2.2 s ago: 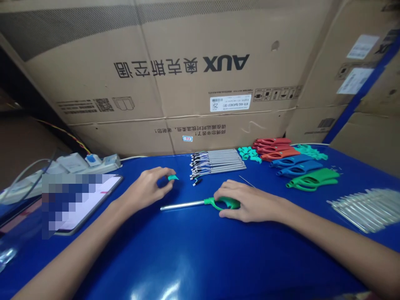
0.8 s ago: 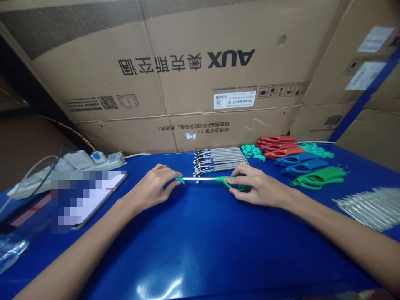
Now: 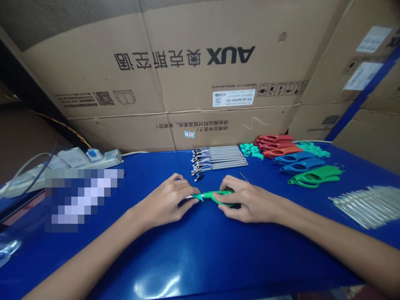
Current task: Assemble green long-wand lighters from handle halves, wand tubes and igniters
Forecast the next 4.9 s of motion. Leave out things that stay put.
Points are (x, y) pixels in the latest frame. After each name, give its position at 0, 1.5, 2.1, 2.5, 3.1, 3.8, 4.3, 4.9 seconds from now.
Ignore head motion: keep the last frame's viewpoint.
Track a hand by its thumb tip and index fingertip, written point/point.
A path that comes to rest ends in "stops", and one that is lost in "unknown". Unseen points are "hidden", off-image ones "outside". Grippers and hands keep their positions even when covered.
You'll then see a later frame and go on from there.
green long-wand lighter: (210, 195) (214, 205) (208, 198) (205, 191) (209, 187) (214, 192) stops
small teal plastic collar: (198, 197) (208, 204) hidden hidden hidden hidden hidden hidden
left hand: (199, 200)/(202, 196) (208, 207)/(211, 207) (208, 202)/(207, 197) (198, 193)/(197, 188) (193, 188)/(208, 179) (202, 192)/(216, 181) (203, 192)/(214, 183) (199, 191)/(211, 186)
right hand: (221, 207)/(213, 203) (218, 217)/(212, 211) (219, 215)/(209, 201) (227, 201)/(218, 180) (220, 210)/(207, 187) (219, 212)/(209, 196) (215, 212)/(209, 196) (217, 206)/(209, 186)

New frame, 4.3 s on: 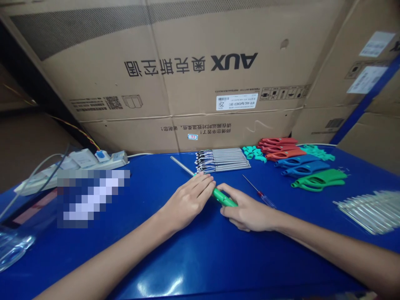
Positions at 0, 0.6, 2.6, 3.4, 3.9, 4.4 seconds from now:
green long-wand lighter: (217, 193) (216, 192) (210, 201) (213, 203) (210, 205) (208, 209)
tiny metal screw: hidden hidden hidden hidden (252, 193) (239, 205)
left hand: (206, 193)/(217, 184) (203, 192)/(214, 188) (209, 197)/(212, 195) (209, 198)/(212, 194) (208, 197)/(213, 197) (217, 219)/(221, 200)
right hand: (218, 213)/(212, 197) (220, 207)/(212, 187) (355, 144)/(358, 156) unknown

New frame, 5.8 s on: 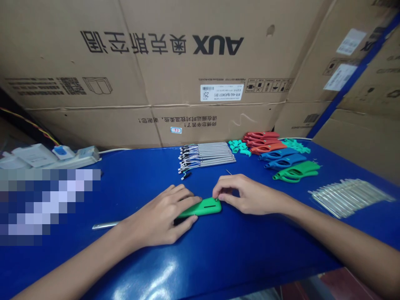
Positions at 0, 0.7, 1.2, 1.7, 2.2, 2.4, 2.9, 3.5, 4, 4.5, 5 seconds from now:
green long-wand lighter: (191, 210) (191, 210) (191, 209) (192, 208) (191, 209) (191, 209) (191, 210) (191, 211) (191, 211) (189, 210) (161, 213)
purple and red screwdriver: (229, 172) (229, 172) (238, 183) (235, 182) (228, 165) (225, 171) (222, 174) (220, 182) (219, 185) (219, 185) (226, 174)
left hand: (195, 216)/(204, 204) (196, 215)/(203, 204) (195, 216)/(203, 203) (194, 216)/(203, 202) (194, 216)/(202, 204) (195, 216)/(203, 204) (195, 216)/(203, 204) (196, 216)/(205, 205) (196, 216)/(207, 205) (195, 220)/(202, 205) (227, 202)/(217, 205)
right hand: (220, 197)/(214, 202) (220, 200)/(215, 203) (229, 188)/(225, 187) (236, 179)/(229, 187) (224, 172)/(224, 180) (219, 177)/(219, 183) (216, 180)/(217, 185) (212, 195)/(219, 191) (210, 203)/(221, 195) (210, 203)/(222, 196) (211, 197)/(222, 193)

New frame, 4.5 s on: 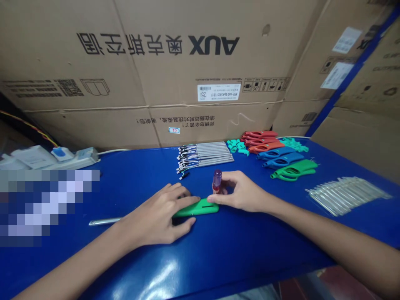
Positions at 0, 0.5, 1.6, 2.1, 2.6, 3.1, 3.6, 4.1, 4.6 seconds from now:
green long-wand lighter: (188, 210) (160, 213) (166, 212) (168, 208) stops
small teal plastic collar: hidden (153, 214) (157, 212) (159, 208) stops
purple and red screwdriver: (216, 185) (223, 174) (220, 183) (227, 192) (226, 194) (226, 197) (223, 196) (221, 190) (223, 190)
left hand: (193, 219)/(200, 205) (224, 202)/(215, 204) (224, 205)/(226, 211) (227, 214)/(220, 213) (226, 219)/(222, 214) (226, 215)/(222, 216) (224, 214)/(221, 215) stops
right hand: (208, 202)/(219, 196) (208, 196)/(220, 193) (220, 206)/(216, 200) (219, 220)/(222, 203) (223, 226)/(224, 206) (221, 223)/(220, 206) (219, 218)/(222, 205) (220, 217)/(216, 205) (219, 214)/(222, 203)

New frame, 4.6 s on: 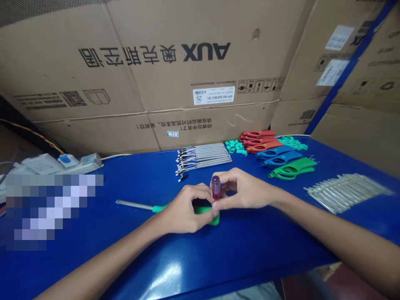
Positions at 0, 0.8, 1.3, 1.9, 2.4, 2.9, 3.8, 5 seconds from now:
green long-wand lighter: (162, 209) (162, 213) (153, 191) (151, 154) (152, 154) (156, 153) (146, 154) (146, 154)
small teal plastic collar: (156, 209) (152, 214) (140, 191) hidden hidden hidden (134, 157) (134, 157)
purple and red screwdriver: (216, 191) (239, 156) (250, 149) (240, 159) (213, 178) (212, 181) (235, 148) (330, 155)
green lighter handle shell: (292, 169) (292, 169) (292, 169) (292, 169) (292, 169) (292, 169) (292, 169) (296, 150)
tiny metal screw: hidden (212, 177) (215, 166) (211, 172) hidden hidden hidden hidden
left hand: (219, 212)/(216, 216) (227, 238)/(223, 212) (172, 200)/(184, 192) (157, 157)/(156, 155) (156, 155)/(154, 154) (163, 155)/(161, 154) (203, 168)/(200, 168) (204, 185)/(205, 179)
right hand: (214, 214)/(217, 203) (219, 167)/(230, 165) (226, 152)/(236, 157) (217, 164)/(225, 166) (211, 181)/(212, 184) (213, 184)/(212, 185) (228, 151)/(228, 155) (295, 164)/(304, 163)

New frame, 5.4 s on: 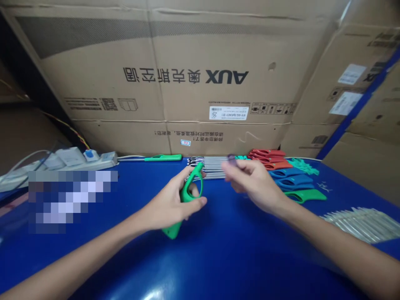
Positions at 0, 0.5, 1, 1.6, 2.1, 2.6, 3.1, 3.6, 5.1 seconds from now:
purple and red screwdriver: (233, 162) (252, 139) (251, 140) (211, 205) (183, 150) (184, 148) (184, 150) (180, 156) (181, 153)
green lighter handle shell: (186, 196) (197, 189) (199, 192) (183, 192) (191, 201) (191, 203) stops
left hand: (210, 200)/(205, 181) (219, 198)/(203, 196) (219, 203)/(204, 200) (191, 202)/(184, 199) (198, 212)/(200, 193) stops
right hand: (220, 166)/(228, 183) (269, 112)/(262, 141) (269, 104)/(261, 142) (210, 214)/(209, 214) (182, 155)/(184, 154) (179, 155)/(178, 155) (182, 155)/(179, 155) (179, 157)/(178, 154) (180, 159)/(183, 156)

